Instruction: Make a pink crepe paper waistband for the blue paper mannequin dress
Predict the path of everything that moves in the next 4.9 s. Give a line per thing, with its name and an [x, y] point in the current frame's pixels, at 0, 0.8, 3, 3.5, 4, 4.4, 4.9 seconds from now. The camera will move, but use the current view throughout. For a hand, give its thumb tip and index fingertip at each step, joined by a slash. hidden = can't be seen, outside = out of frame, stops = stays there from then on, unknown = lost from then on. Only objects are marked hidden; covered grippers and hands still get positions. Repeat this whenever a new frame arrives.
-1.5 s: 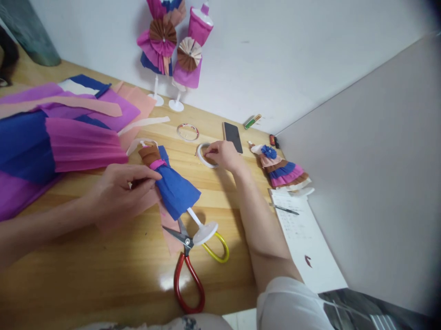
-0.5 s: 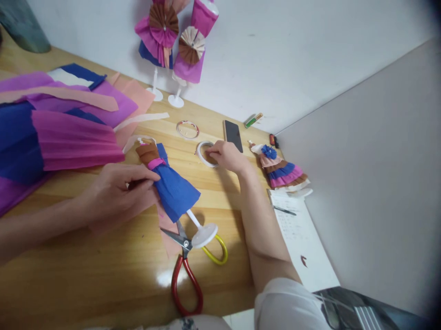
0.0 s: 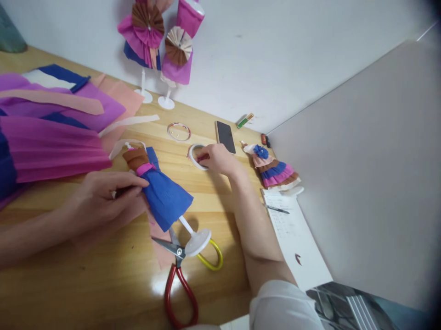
mini mannequin in blue and brown paper dress: [163, 190] [161, 192] hidden [162, 193] [151, 200] stops
white tape roll: [200, 157] [200, 158] [200, 157] [200, 157] [201, 158] [201, 147] [182, 145]
right hand: [202, 162]/[198, 165] [201, 151]/[202, 154] unknown

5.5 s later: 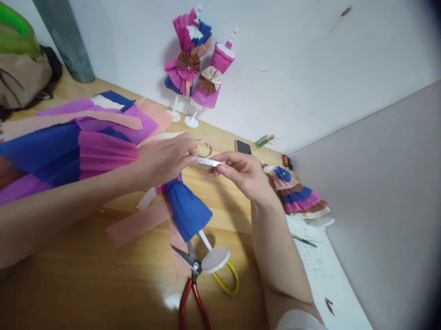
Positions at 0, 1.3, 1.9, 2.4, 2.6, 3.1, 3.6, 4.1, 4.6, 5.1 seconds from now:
white tape roll: [209, 162] [211, 156] [215, 161] [226, 165] [227, 166] [225, 166] [223, 170] [220, 173] [208, 146] [217, 157]
scissors with red and yellow handles: [196, 266] [198, 294] [291, 314] [247, 227] [230, 209] [231, 207] [225, 199] [222, 198] [235, 206] [227, 210]
left hand: [193, 157]/[190, 162] [201, 156]/[200, 159] [202, 166]/[203, 168] [211, 176]/[207, 176] [213, 180]/[209, 179] [214, 179]/[208, 178] [209, 181]/[207, 184] [209, 181]/[207, 186] [197, 158]/[199, 159] [205, 162]/[202, 164]
right hand: [215, 167]/[208, 165] [228, 325]/outside outside [266, 252]/[237, 227] [242, 239]/[225, 214] [236, 228]/[221, 211] [225, 213]/[214, 203] [208, 210]/[207, 206] [218, 218]/[223, 205] [240, 221]/[236, 220]

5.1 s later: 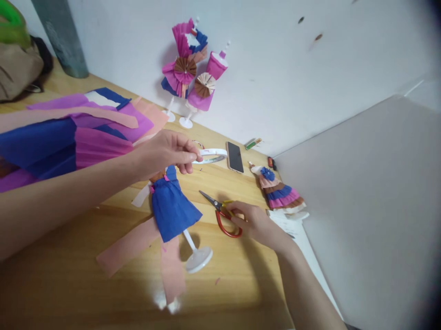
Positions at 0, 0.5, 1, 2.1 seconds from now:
white tape roll: [212, 156] [210, 184] [209, 179] hidden
left hand: [200, 160]/[198, 161] [194, 183]/[195, 185] [189, 161]/[190, 165] [170, 139]/[184, 132]
right hand: [230, 216]/[227, 215] [216, 190]/[214, 186] [226, 188]/[217, 181] [167, 177]/[168, 181]

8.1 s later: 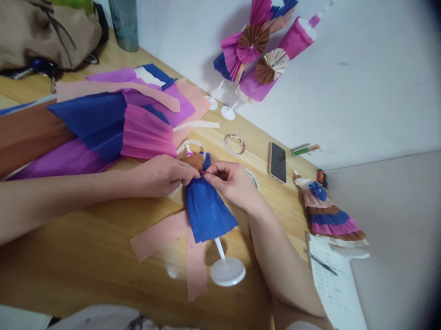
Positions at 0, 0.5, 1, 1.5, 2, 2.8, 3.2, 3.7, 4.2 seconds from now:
pink crepe paper waistband: [202, 174] [201, 175] [200, 176] [198, 176] [198, 176] [186, 180] [186, 180] [194, 177] [198, 176]
right hand: [204, 176]/[205, 181] [205, 177]/[200, 182] [207, 179]/[197, 181] [204, 180]/[197, 180] [204, 182]/[197, 180] [198, 186]/[195, 182] stops

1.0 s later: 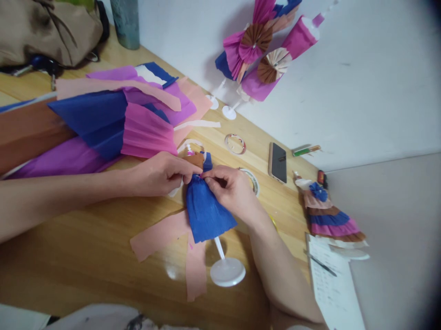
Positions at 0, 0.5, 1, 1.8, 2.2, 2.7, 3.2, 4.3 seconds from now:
pink crepe paper waistband: [201, 176] [199, 176] [198, 175] [186, 180] [186, 180] [194, 177] [198, 176] [200, 178]
left hand: [181, 176]/[187, 187] [185, 182]/[176, 192] [187, 183]/[181, 191] [192, 184]/[179, 192] [191, 183]/[178, 193] [190, 181]/[187, 187] [194, 180]/[192, 188] [190, 180]/[198, 187]
right hand: [208, 179]/[197, 181] [205, 180]/[197, 180] [204, 182]/[197, 180] [198, 186]/[195, 181] stops

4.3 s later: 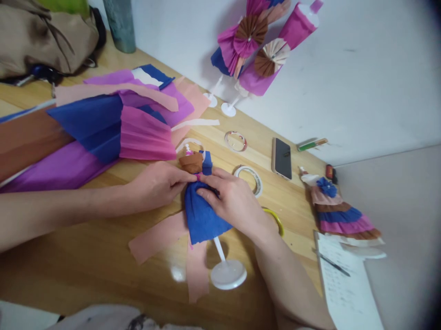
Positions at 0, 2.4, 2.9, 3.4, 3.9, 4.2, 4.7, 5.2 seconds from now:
mini mannequin in blue and brown paper dress: [202, 204] [209, 202] [229, 175] [247, 156] [256, 154] [267, 165] [266, 166] [286, 171]
pink crepe paper waistband: [199, 177] [201, 179] [222, 145] [257, 134] [262, 142] [262, 164] [265, 163] [288, 173]
left hand: [189, 180]/[198, 186] [190, 180]/[204, 178] [195, 158]/[197, 163] [243, 125]/[235, 138] [300, 158]/[285, 144] [305, 188]/[313, 139] [300, 187]/[302, 157] [304, 185]/[294, 174]
right hand: [198, 188]/[195, 182] [222, 250]/[231, 264] [235, 232]/[230, 231] [226, 196]/[215, 198] [222, 184]/[217, 193] [223, 183]/[219, 173] [220, 183]/[220, 173] [286, 182]/[275, 179]

